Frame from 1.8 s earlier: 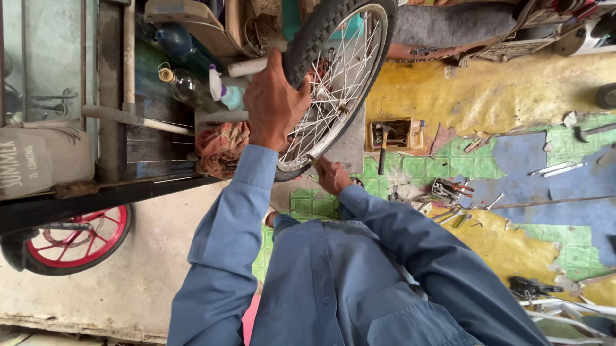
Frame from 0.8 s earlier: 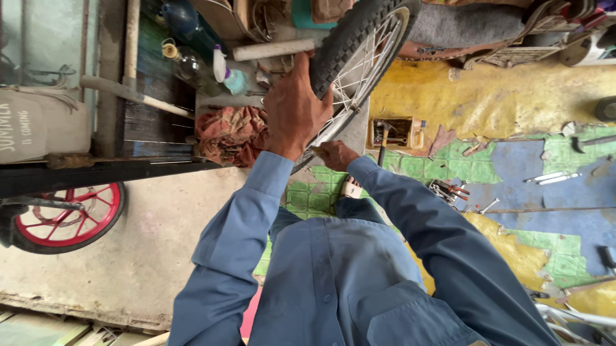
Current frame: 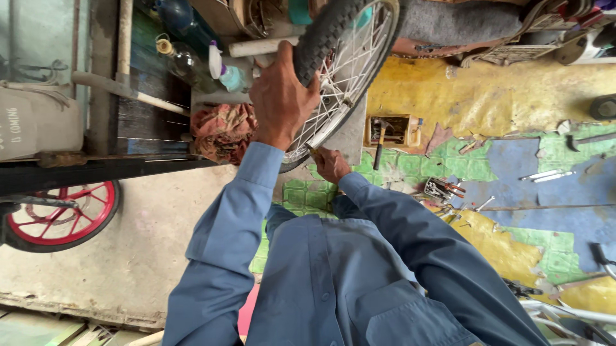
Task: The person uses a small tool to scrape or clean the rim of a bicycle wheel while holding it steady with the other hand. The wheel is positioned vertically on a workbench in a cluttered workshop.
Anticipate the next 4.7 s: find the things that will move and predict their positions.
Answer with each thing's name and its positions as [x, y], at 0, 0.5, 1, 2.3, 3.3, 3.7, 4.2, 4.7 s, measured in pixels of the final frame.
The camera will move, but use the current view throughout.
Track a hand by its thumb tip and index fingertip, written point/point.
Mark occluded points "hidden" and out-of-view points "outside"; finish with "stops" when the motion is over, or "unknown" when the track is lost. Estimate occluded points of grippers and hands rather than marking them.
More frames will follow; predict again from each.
spoked bicycle wheel with black tire: [339, 75] [338, 73] [338, 63] [321, 82] [304, 100] [301, 112] [311, 115] [310, 132]
small yellow-handled scraping tool: [314, 152] [318, 148] [318, 140] hidden [301, 178] [299, 187] [311, 192] [312, 198]
left hand: [318, 71]/[295, 57] [321, 73]/[295, 57] [319, 70]/[290, 41] [305, 121]/[271, 82] [275, 90]/[243, 69] [277, 97]/[243, 77] [284, 100]/[246, 74] [287, 120]/[252, 104]
right hand: [310, 147]/[312, 147] [310, 143]/[310, 145] [308, 134]/[313, 139] [292, 157]/[290, 156] [295, 172]/[300, 180] [293, 180]/[297, 182] [307, 186]/[305, 184] [307, 196]/[309, 197]

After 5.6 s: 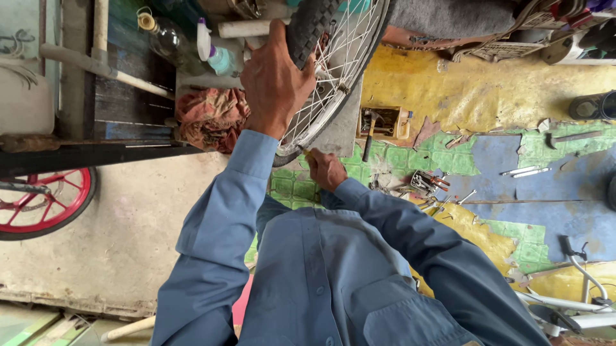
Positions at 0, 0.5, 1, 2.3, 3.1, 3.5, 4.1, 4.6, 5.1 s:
spoked bicycle wheel with black tire: [330, 63] [300, 72] [312, 53] [318, 39] [303, 60] [312, 63] [269, 84] [245, 80] [203, 78]
small yellow-handled scraping tool: [307, 154] [287, 156] [293, 144] [311, 126] [304, 140] [305, 143] hidden hidden hidden
left hand: [311, 55]/[286, 36] [282, 61]/[253, 42] [292, 45]/[266, 26] [299, 35]/[273, 16] [285, 56]/[257, 35] [298, 84]/[266, 51] [260, 109]/[228, 82] [239, 106]/[201, 77] [199, 103]/[158, 63]
right hand: [306, 152]/[308, 155] [286, 155]/[287, 154] [291, 142]/[296, 144] [305, 124]/[308, 127] [298, 138]/[300, 135] [300, 138]/[303, 140] [270, 147]/[269, 141] [256, 147]/[253, 139] [235, 147]/[232, 136]

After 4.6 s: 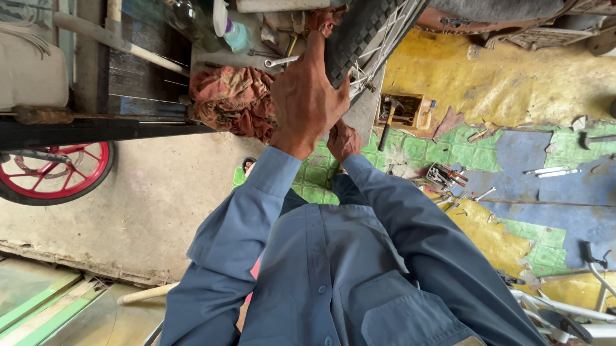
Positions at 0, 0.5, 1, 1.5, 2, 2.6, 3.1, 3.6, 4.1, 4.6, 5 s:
spoked bicycle wheel with black tire: [364, 46] [322, 41] [305, 26] [316, 12] outside outside [324, 19] [345, 69] [368, 90] [378, 95] [379, 96]
left hand: [348, 74]/[321, 40] [310, 68]/[281, 23] [292, 52]/[258, 11] [305, 39]/outside [318, 20]/outside [314, 13]/outside [313, 40]/[283, 0] [333, 88]/[309, 56] [354, 111]/[336, 80] [365, 114]/[347, 85] [365, 114]/[346, 84]
right hand: [329, 121]/[327, 112] [306, 119]/[303, 109] [290, 110]/[290, 107] [297, 101]/[297, 92] [305, 91]/[301, 77] [298, 90]/[297, 87] [297, 109]/[297, 107] [314, 142]/[313, 138] [328, 149]/[329, 149] [334, 152]/[337, 155] [334, 153]/[337, 156]

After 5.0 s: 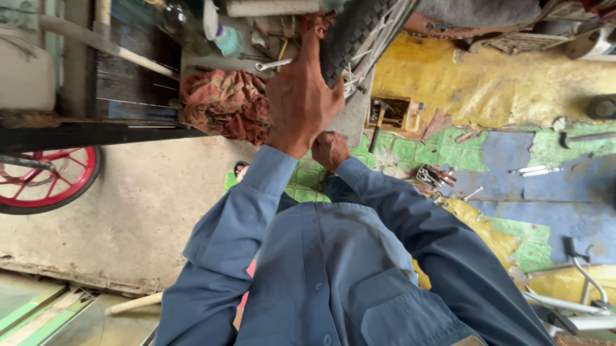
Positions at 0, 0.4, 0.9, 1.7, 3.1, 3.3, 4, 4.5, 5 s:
spoked bicycle wheel with black tire: [357, 48] [347, 64] [339, 99] [341, 122] [299, 86] [298, 93] [303, 106] [308, 99] [306, 106]
left hand: [341, 74]/[314, 31] [332, 88]/[305, 55] [327, 112]/[293, 77] [329, 139]/[298, 102] [288, 102]/[250, 66] [285, 113]/[256, 83] [292, 125]/[261, 90] [296, 119]/[269, 91] [295, 123]/[262, 87]
right hand: [309, 134]/[313, 138] [308, 145]/[309, 145] [305, 165]/[305, 164] [311, 172]/[310, 163] [280, 156]/[277, 150] [280, 160]/[278, 154] [285, 165]/[284, 158] [287, 160]/[285, 152] [290, 159]/[290, 154]

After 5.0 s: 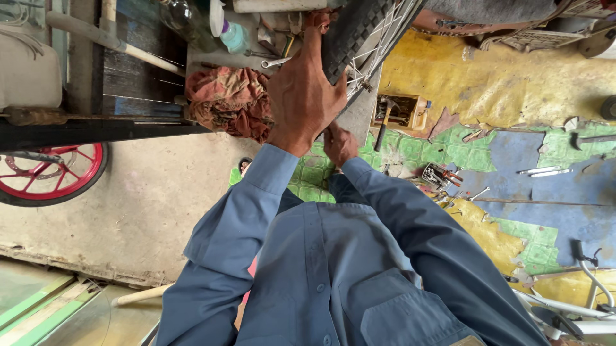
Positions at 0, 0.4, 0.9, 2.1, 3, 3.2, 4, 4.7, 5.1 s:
spoked bicycle wheel with black tire: [361, 48] [349, 58] [341, 82] [344, 84] [339, 68] [340, 63] [337, 46] [335, 58] [364, 71]
small yellow-handled scraping tool: hidden [323, 136] [318, 150] [318, 148] [317, 140] [322, 133] [328, 123] [326, 130] [347, 134]
left hand: [344, 71]/[315, 24] [334, 78]/[303, 36] [325, 101]/[295, 65] [329, 99]/[302, 66] [325, 85]/[297, 49] [325, 80]/[296, 42] [317, 49]/[291, 24] [313, 48]/[290, 34] [345, 70]/[324, 52]
right hand: [323, 125]/[323, 120] [320, 131]/[318, 126] [314, 144]/[316, 143] [315, 144]/[315, 142] [313, 134]/[313, 129] [316, 128]/[317, 126] [323, 118]/[323, 110] [323, 128]/[320, 125] [337, 129]/[337, 126]

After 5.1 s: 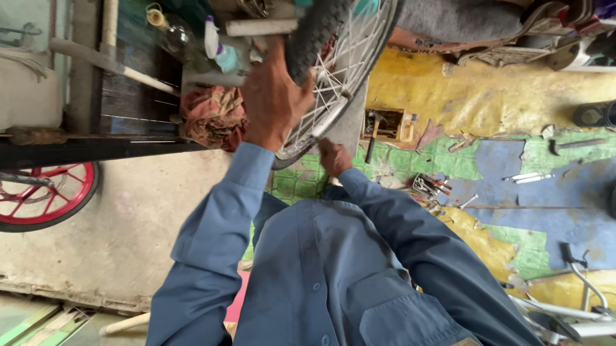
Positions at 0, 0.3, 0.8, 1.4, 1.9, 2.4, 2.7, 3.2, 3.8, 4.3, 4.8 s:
spoked bicycle wheel with black tire: [333, 69] [370, 57] [384, 36] [380, 51] [391, 62] [352, 80] [377, 72] [387, 64] [375, 64] [410, 66] [384, 40]
small yellow-handled scraping tool: [323, 143] hidden hidden hidden hidden [329, 149] [330, 150] [332, 153] [334, 157] hidden hidden
left hand: [311, 68]/[285, 48] [342, 97]/[321, 67] [349, 99]/[323, 51] [342, 109]/[325, 62] [347, 117]/[327, 96] [318, 97]/[291, 79] [341, 110]/[316, 95] [345, 116]/[319, 90] [339, 110]/[310, 85] [367, 132]/[343, 104] [351, 93]/[323, 46]
right hand: [312, 138]/[312, 135] [327, 141]/[325, 145] [320, 132]/[312, 128] [320, 140]/[314, 135] [318, 139]/[316, 132] [323, 140]/[320, 138] [328, 143]/[328, 143] [321, 145]/[322, 142] [328, 153]/[330, 161] [300, 147]/[299, 134] [311, 146]/[307, 141]

